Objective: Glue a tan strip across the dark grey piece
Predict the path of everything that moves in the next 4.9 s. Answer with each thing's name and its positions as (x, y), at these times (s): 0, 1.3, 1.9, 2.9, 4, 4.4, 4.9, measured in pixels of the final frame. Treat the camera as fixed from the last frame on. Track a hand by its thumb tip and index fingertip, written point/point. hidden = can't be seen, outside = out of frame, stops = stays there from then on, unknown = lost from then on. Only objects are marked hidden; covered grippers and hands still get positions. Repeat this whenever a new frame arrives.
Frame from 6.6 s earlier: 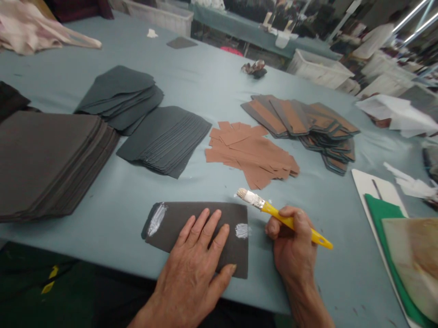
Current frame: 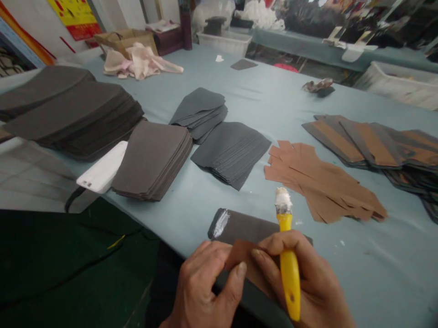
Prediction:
yellow-handled glue brush: (288, 253) (257, 219) (254, 217) (253, 217) (289, 232) (326, 256) (354, 277)
tan strip: (252, 264) (244, 239) (243, 238) (242, 234) (260, 242) (265, 243) (271, 246)
left hand: (235, 261)/(241, 268) (221, 266)/(231, 265) (221, 268)/(231, 267) (212, 241)/(219, 236) (223, 230)/(231, 223) stops
right hand: (258, 251)/(267, 260) (238, 225)/(245, 228) (239, 225)/(242, 228) (240, 226)/(242, 229) (271, 237)/(274, 243) (297, 254)/(307, 261) (324, 269)/(333, 278)

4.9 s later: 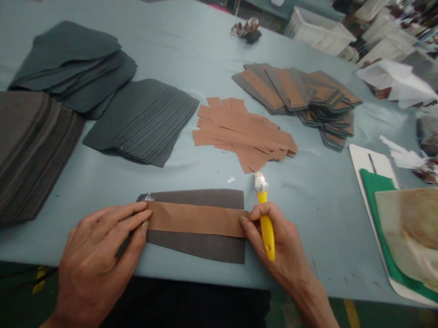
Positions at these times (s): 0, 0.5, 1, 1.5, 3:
yellow-handled glue brush: (265, 217) (260, 213) (274, 216) (244, 198) (242, 213)
left hand: (142, 227)/(151, 212) (143, 225)/(152, 214) (141, 224)/(149, 215) (140, 225)/(148, 216) (155, 248)/(153, 214)
right hand: (245, 219)/(251, 224) (247, 219)/(245, 227) (254, 216)/(256, 225) (234, 207)/(229, 211) (231, 220)/(225, 231)

